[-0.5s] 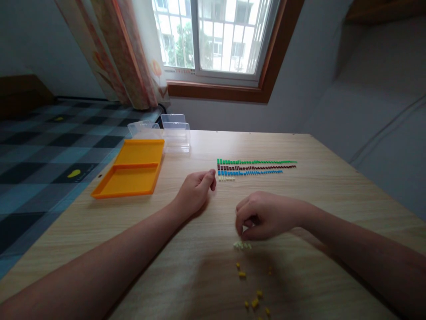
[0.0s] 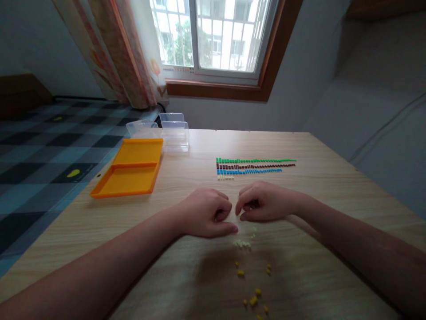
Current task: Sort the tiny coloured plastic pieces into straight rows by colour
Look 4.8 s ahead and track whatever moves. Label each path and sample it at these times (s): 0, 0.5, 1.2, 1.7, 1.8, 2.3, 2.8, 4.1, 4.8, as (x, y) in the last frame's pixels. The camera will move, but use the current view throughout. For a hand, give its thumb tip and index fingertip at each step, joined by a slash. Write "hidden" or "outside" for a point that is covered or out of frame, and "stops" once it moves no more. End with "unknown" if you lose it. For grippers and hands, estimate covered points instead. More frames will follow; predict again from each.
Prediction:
tiny cream plastic piece: hidden hidden hidden hidden hidden hidden hidden (249, 201) (246, 189)
left hand: (235, 230)/(215, 222) (239, 247)/(221, 230) (232, 231)/(213, 221) (233, 216)/(215, 218) (235, 214)/(216, 217) (242, 231)/(223, 222) (242, 232)/(223, 224) (222, 208)/(229, 209) (222, 211)/(227, 211)
right hand: (245, 218)/(238, 218) (243, 214)/(236, 209) (246, 248)/(253, 222) (244, 213)/(253, 206) (250, 214)/(259, 204) (263, 233)/(269, 220) (258, 220)/(266, 211) (252, 202)/(248, 197) (252, 190)/(247, 193)

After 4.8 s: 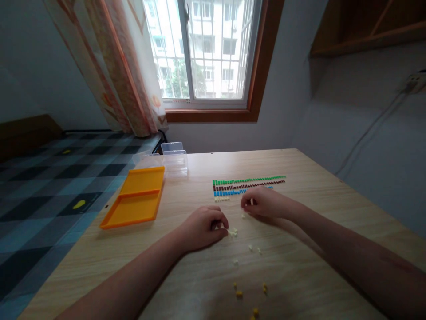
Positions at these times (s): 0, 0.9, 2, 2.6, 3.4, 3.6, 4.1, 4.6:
tiny cream plastic piece: (243, 209) (234, 198) (232, 199) hidden hidden hidden hidden hidden
tiny cream plastic piece: hidden hidden hidden (236, 233) (237, 217) (236, 219) (238, 212) (236, 201)
right hand: (249, 210)/(244, 213) (236, 199)/(235, 200) (236, 199)/(232, 200) (241, 235)/(237, 234) (240, 217)/(239, 219) (240, 220)/(239, 222) (243, 213)/(240, 216) (241, 204)/(238, 208)

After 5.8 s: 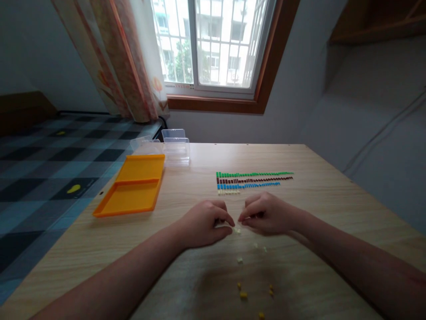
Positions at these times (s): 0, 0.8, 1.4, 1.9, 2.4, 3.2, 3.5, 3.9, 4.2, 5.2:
tiny cream plastic piece: (240, 223) (244, 211) (241, 192) (241, 192) hidden hidden hidden hidden hidden hidden
tiny cream plastic piece: hidden hidden hidden hidden (234, 219) (246, 191) stops
left hand: (227, 231)/(235, 230) (226, 226)/(232, 229) (227, 225)/(233, 228) (227, 226)/(233, 228) (215, 215)/(227, 216) (213, 218)/(223, 222) stops
right hand: (245, 223)/(240, 224) (248, 210)/(246, 213) (245, 191)/(243, 193) (246, 192)/(244, 193) (239, 217)/(234, 219) (250, 191)/(248, 193) stops

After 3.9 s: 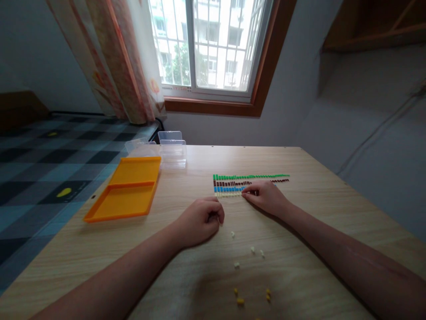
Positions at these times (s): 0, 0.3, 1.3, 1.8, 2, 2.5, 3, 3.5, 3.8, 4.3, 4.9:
tiny cream plastic piece: (232, 234) (232, 234) (232, 234) (232, 234) (234, 235) (240, 211) (246, 194) stops
tiny cream plastic piece: hidden hidden hidden hidden hidden (253, 249) (253, 249) (253, 249) (253, 249) (253, 246) (255, 223)
right hand: (245, 194)/(242, 195) (246, 195)/(243, 195) (245, 195)/(243, 195) (241, 229)/(231, 233) (240, 232)/(235, 237) (243, 212)/(242, 215) (250, 194)/(248, 196) (247, 193)/(245, 196) (247, 193)/(245, 193) (256, 246)/(253, 246) (257, 221)/(255, 221)

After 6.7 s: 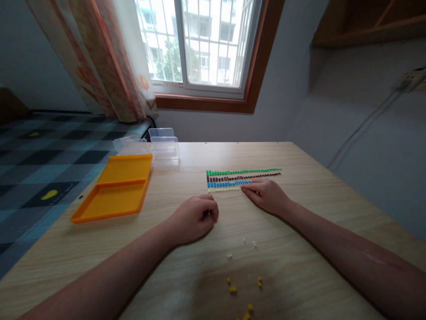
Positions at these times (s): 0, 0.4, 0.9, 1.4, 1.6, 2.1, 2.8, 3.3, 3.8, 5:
tiny cream plastic piece: (254, 243) (254, 243) (254, 243) (254, 241) (254, 240) (255, 242) (257, 240) (252, 213) (247, 194) (243, 188)
left hand: (206, 219)/(213, 225) (206, 220)/(213, 226) (217, 230)/(221, 233) (235, 244)/(246, 242) (235, 241)/(239, 243) (228, 231)/(230, 236) (228, 254)/(235, 261) (228, 250)/(235, 260) (227, 258)/(233, 261) (226, 250)/(230, 255)
right hand: (245, 191)/(242, 192) (245, 191)/(240, 191) (253, 220)/(248, 222) (261, 238)/(255, 241) (259, 239)/(253, 241) (261, 240)/(254, 246) (267, 238)/(268, 246) (258, 213)/(255, 218) (249, 196)/(247, 197) (249, 189)/(243, 189)

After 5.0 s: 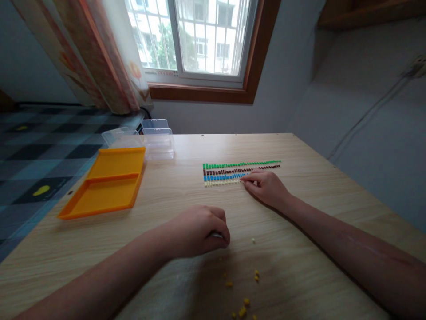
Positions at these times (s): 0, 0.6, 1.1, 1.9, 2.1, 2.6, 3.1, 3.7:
tiny cream plastic piece: (227, 246) (229, 243) (230, 242) (242, 181) stops
left hand: (222, 244)/(226, 249) (225, 241)/(228, 246) (223, 208)/(220, 216) stops
right hand: (246, 183)/(240, 183) (246, 181)/(241, 181) (245, 240)/(234, 242) (246, 182)/(243, 185) (245, 181)/(242, 184) (245, 180)/(242, 184) (253, 219)/(249, 221) (259, 236)/(255, 245)

